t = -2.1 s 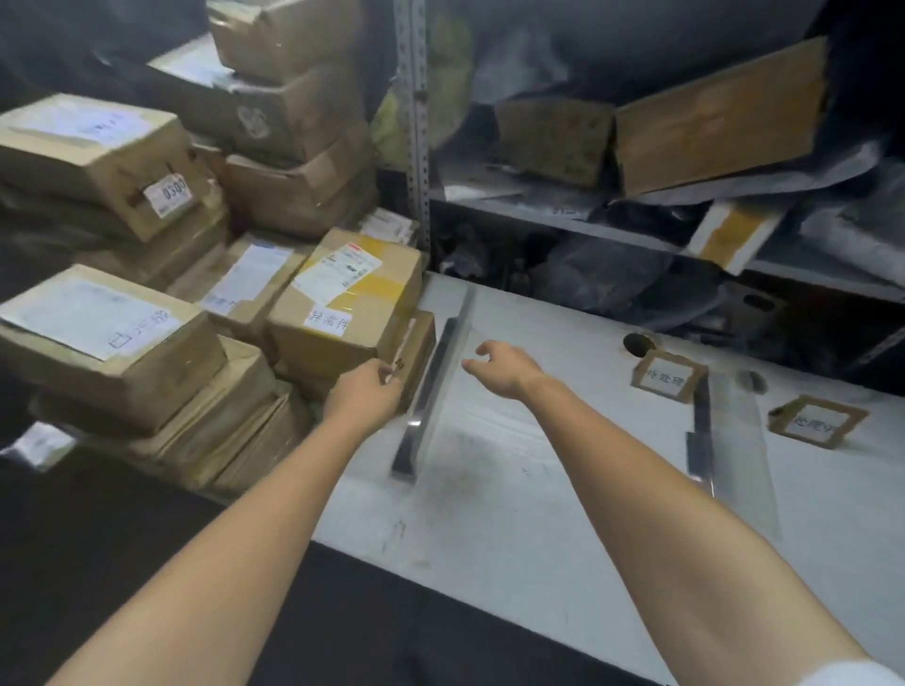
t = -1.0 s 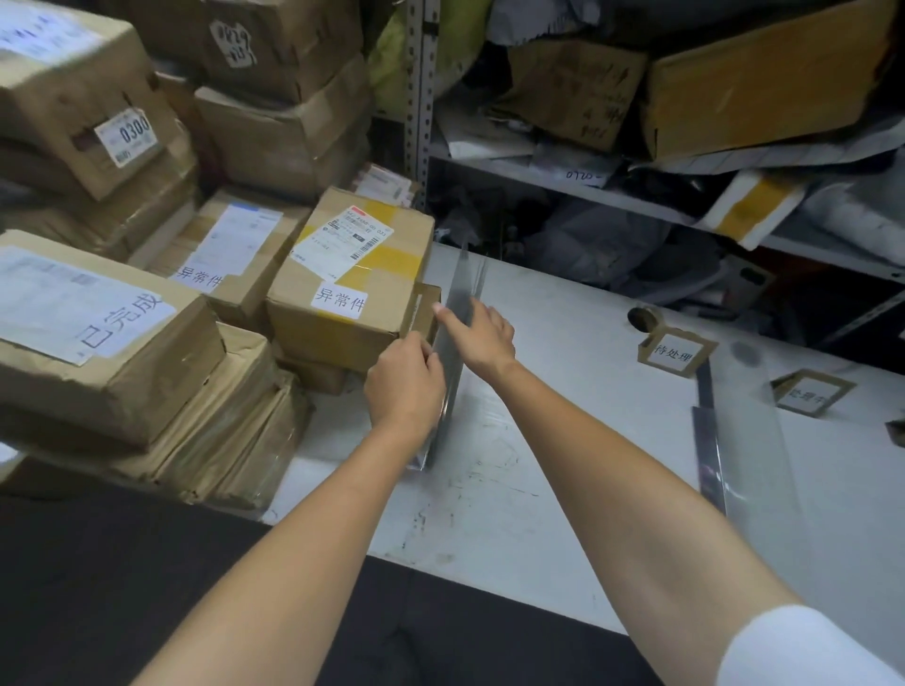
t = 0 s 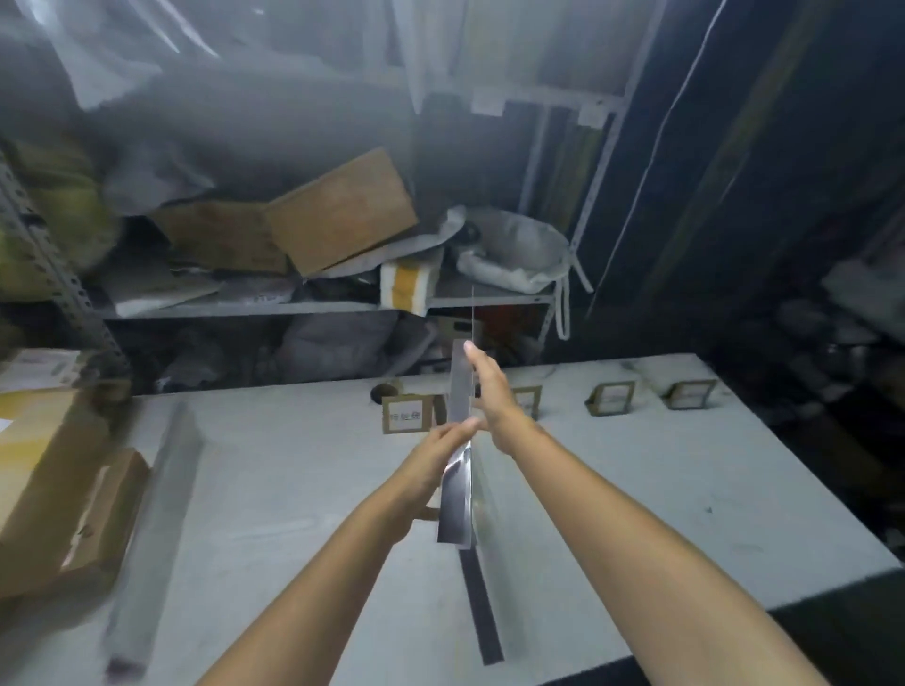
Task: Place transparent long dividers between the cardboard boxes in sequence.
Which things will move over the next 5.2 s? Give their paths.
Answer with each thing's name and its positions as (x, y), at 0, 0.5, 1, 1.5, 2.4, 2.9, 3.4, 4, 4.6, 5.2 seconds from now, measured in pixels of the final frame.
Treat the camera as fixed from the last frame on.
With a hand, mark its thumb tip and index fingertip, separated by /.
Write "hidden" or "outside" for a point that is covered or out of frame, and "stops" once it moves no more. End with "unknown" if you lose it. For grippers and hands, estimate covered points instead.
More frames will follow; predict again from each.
clear plastic divider with dark strip: (460, 438) (605, 438) (588, 454) (582, 449) (578, 455) stops
left hand: (482, 411)/(470, 423) (642, 414)/(621, 426) (616, 441)/(609, 445) (627, 447)/(603, 442) (621, 457)/(600, 452) (624, 459)/(606, 455) (615, 444)/(589, 450) (443, 448)/(402, 438) (60, 625)/(41, 625) (99, 573)/(86, 577)
right hand: (465, 346)/(466, 351) (593, 368)/(581, 371) (586, 399)/(576, 402) (583, 397)/(571, 402) (581, 390)/(569, 399) (583, 390)/(571, 400) (583, 394)/(583, 398) (519, 410)/(514, 399) (234, 534)/(252, 492) (147, 505)/(177, 479)

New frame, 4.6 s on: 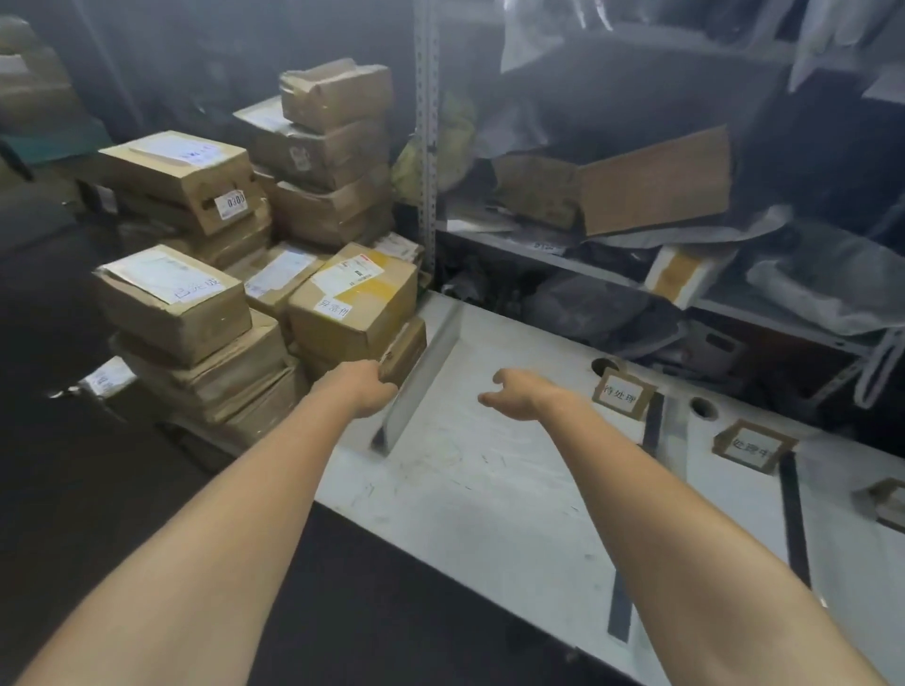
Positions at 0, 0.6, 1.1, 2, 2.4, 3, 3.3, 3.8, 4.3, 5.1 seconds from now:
clear plastic divider with dark strip: (420, 379) (420, 379) (420, 371) (469, 331) (635, 418) (845, 588) (829, 582) (817, 601) stops
left hand: (392, 385)/(380, 382) (400, 377)/(390, 377) (404, 374)/(404, 379) (457, 283)/(464, 303) (669, 385)/(652, 404) outside/(897, 579) outside/(864, 572) outside/(879, 607) outside/(894, 599) outside/(877, 598)
right hand: (483, 393)/(498, 376) (431, 353)/(448, 348) (421, 345)/(443, 349) (490, 253)/(501, 268) (687, 330)/(686, 347) outside/(887, 490) outside/(890, 502) (885, 513)/(880, 516) (879, 515)/(850, 508) (877, 510)/(845, 501)

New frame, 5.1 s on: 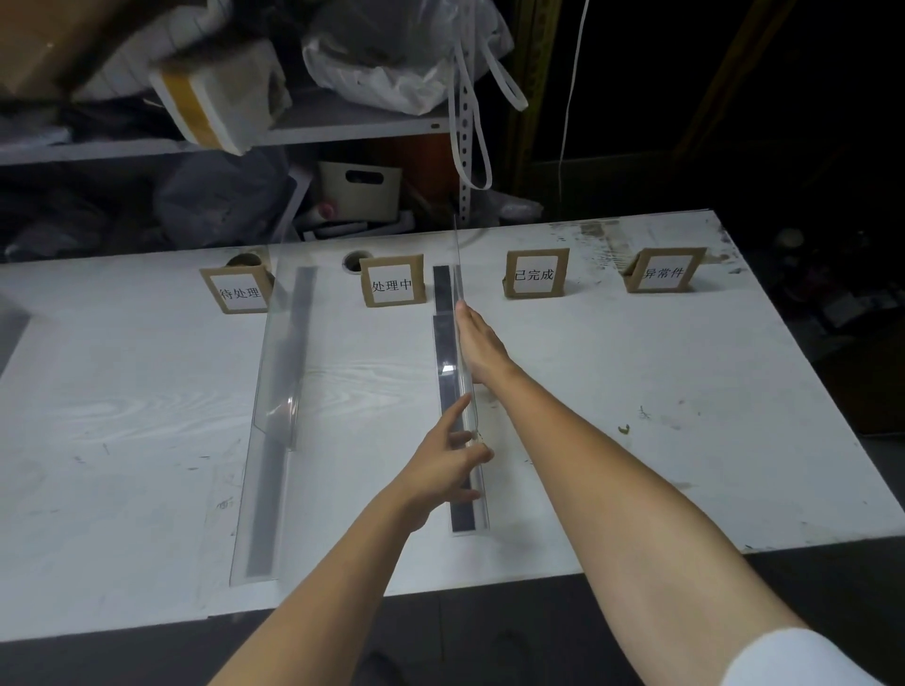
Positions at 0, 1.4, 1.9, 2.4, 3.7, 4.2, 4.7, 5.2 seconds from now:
clear plastic divider with dark strip: (457, 420) (462, 463) stops
clear plastic divider with dark strip: hidden outside outside outside outside outside outside (176, 447)
left hand: (491, 447)/(470, 392) (381, 405)/(364, 385) outside outside outside outside outside outside/(173, 440)
right hand: (460, 301)/(459, 301) (436, 312)/(463, 299) (52, 343)/(124, 307) outside outside outside outside (183, 252)/(292, 268)

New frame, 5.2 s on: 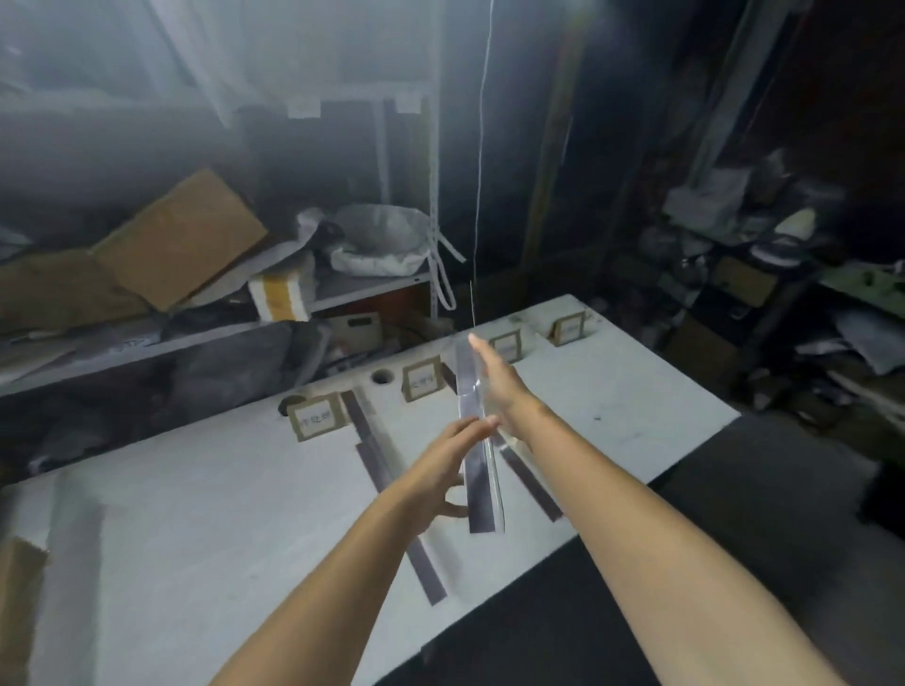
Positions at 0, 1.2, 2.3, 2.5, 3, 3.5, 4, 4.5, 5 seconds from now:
clear plastic divider with dark strip: (477, 429) (568, 346) (557, 355) stops
left hand: (504, 415)/(486, 417) (591, 321)/(575, 335) (592, 349)/(576, 351) (593, 352)/(577, 350) (590, 347)/(573, 355) (552, 348)/(526, 350) (384, 455)/(337, 460) outside outside
right hand: (469, 336)/(472, 345) (555, 290)/(551, 299) (538, 309)/(530, 320) (538, 308)/(529, 323) (540, 308)/(535, 320) (541, 309)/(535, 306) (422, 370)/(413, 358) (179, 547)/(178, 510) (69, 570)/(93, 538)

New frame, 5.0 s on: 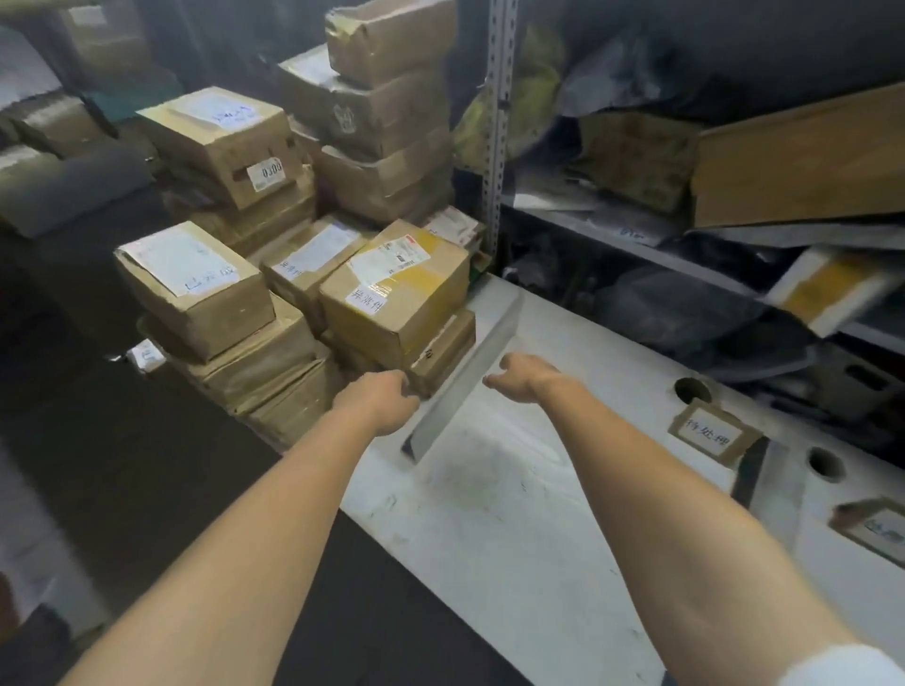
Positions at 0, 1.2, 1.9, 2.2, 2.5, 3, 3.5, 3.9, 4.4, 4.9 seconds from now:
clear plastic divider with dark strip: (464, 379) (458, 364) (545, 362) (739, 533) outside outside outside outside outside outside
left hand: (417, 393)/(405, 382) (419, 356)/(414, 359) (513, 335)/(529, 356) (779, 550)/(753, 532) outside unknown
right hand: (484, 375)/(504, 364) (457, 312)/(494, 327) (599, 256)/(625, 273) (881, 422)/(878, 431) outside outside outside outside outside outside

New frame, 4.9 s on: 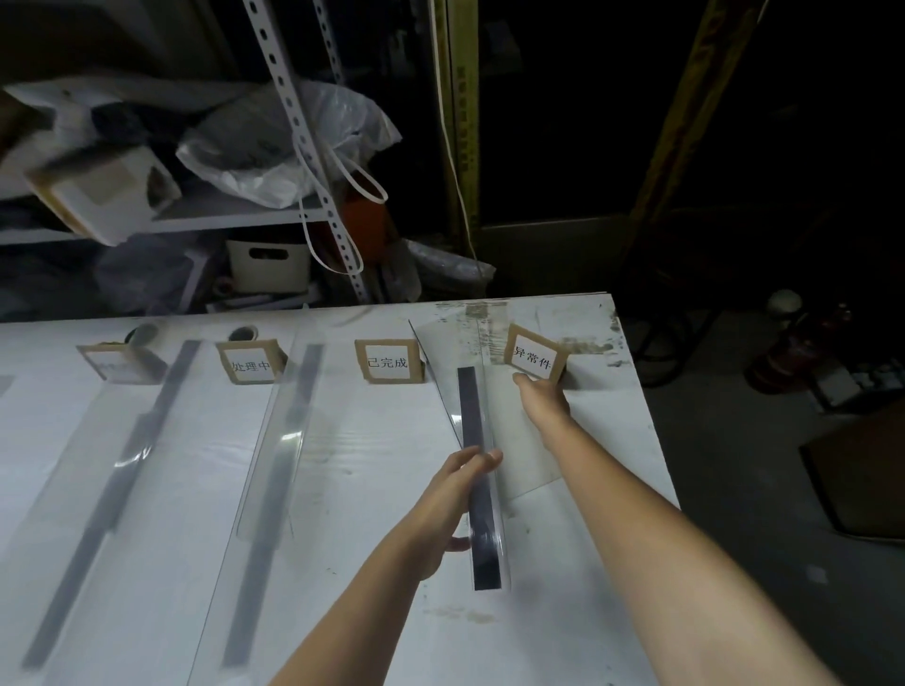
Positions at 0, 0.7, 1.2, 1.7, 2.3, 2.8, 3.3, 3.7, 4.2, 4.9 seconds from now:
clear plastic divider with dark strip: (488, 414) (484, 414) (460, 412) (434, 400) (434, 412) stops
clear plastic divider with dark strip: (481, 475) (477, 480) (463, 485) (457, 492) (434, 514) (421, 536) (411, 533) (416, 534) (418, 535) (385, 553)
left hand: (499, 448)/(483, 447) (506, 469)/(478, 453) (501, 497)/(485, 470) (488, 510)/(466, 450) (459, 548)/(443, 475) (433, 577)/(435, 496) (436, 569)/(430, 497) (433, 573)/(438, 502) (438, 556)/(428, 499) outside
right hand: (516, 376)/(519, 380) (529, 370)/(525, 393) (507, 357)/(501, 385) (441, 363)/(443, 372) (445, 363)/(449, 371) (444, 367)/(447, 372) (438, 366)/(442, 371) (440, 364)/(447, 368) (430, 365)/(438, 383) (183, 371)/(223, 348)

